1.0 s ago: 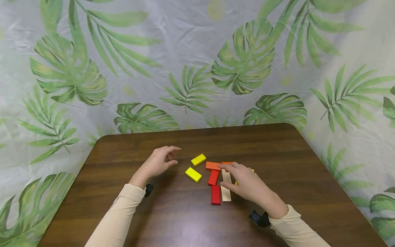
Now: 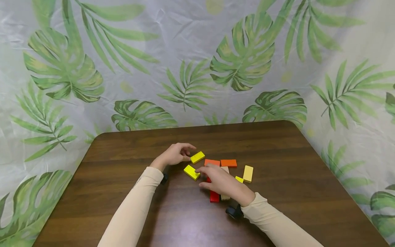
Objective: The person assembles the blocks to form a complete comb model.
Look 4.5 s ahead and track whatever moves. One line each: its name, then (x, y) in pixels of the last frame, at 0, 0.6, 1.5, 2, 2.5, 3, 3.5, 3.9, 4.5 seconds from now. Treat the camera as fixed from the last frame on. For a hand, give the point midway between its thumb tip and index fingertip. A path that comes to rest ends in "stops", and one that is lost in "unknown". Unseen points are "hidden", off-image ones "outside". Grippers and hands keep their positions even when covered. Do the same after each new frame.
bright yellow rectangular block: (197, 157) (198, 157) (198, 157) (193, 157) (193, 157) (189, 157) (178, 156) stops
left hand: (197, 154) (201, 157) (199, 158) (196, 158) (197, 156) (193, 157) (183, 157) (181, 157) (180, 156)
right hand: (202, 179) (200, 180) (200, 180) (200, 181) (199, 181) (199, 182) (199, 182) (198, 181) (199, 171)

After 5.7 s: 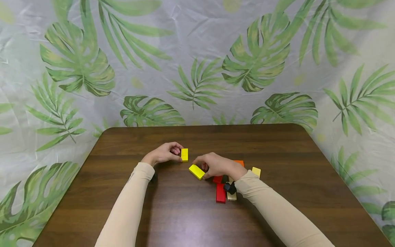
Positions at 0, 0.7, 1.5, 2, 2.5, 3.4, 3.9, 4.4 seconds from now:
bright yellow rectangular block: (197, 172) (192, 174) (186, 169) stops
right hand: (202, 171) (198, 175) (192, 172) stops

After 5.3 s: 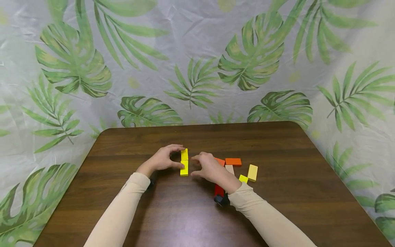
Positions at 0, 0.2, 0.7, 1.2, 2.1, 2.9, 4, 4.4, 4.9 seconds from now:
pale yellow rectangular block: (252, 173) (252, 173) (252, 173) (252, 173) (252, 173) (252, 172) (252, 170) (245, 168) (228, 170)
right hand: (195, 167) (203, 166) (222, 162) (246, 160) (259, 176) (259, 174) (258, 172) (251, 169) (236, 172)

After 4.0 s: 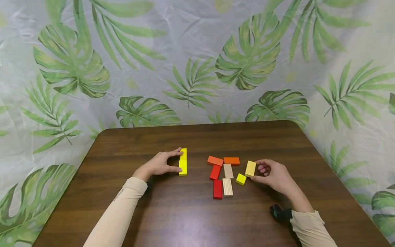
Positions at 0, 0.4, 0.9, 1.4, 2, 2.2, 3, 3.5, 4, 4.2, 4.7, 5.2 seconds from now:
pale yellow rectangular block: (250, 169) (243, 167) (226, 169) (208, 174) (191, 180) (188, 182) (182, 183) stops
right hand: (256, 171) (249, 168) (234, 171) (215, 175) (199, 181) (195, 182) (189, 183) stops

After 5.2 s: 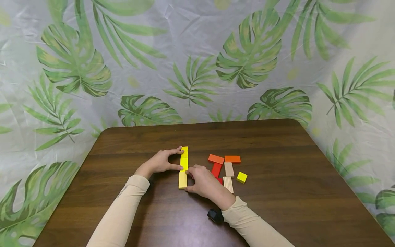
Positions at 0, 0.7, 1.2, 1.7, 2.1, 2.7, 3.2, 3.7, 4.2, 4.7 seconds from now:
right hand: (190, 182) (190, 182) (191, 182) (190, 182) (195, 179) (224, 168) (246, 169) (248, 176) stops

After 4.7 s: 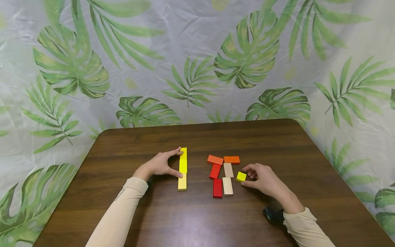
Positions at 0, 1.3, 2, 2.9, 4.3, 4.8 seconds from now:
small yellow cube: (241, 177) (242, 172) (226, 168) (190, 188) (182, 194) (182, 194)
right hand: (245, 178) (249, 175) (233, 170) (198, 189) (191, 195) (190, 194)

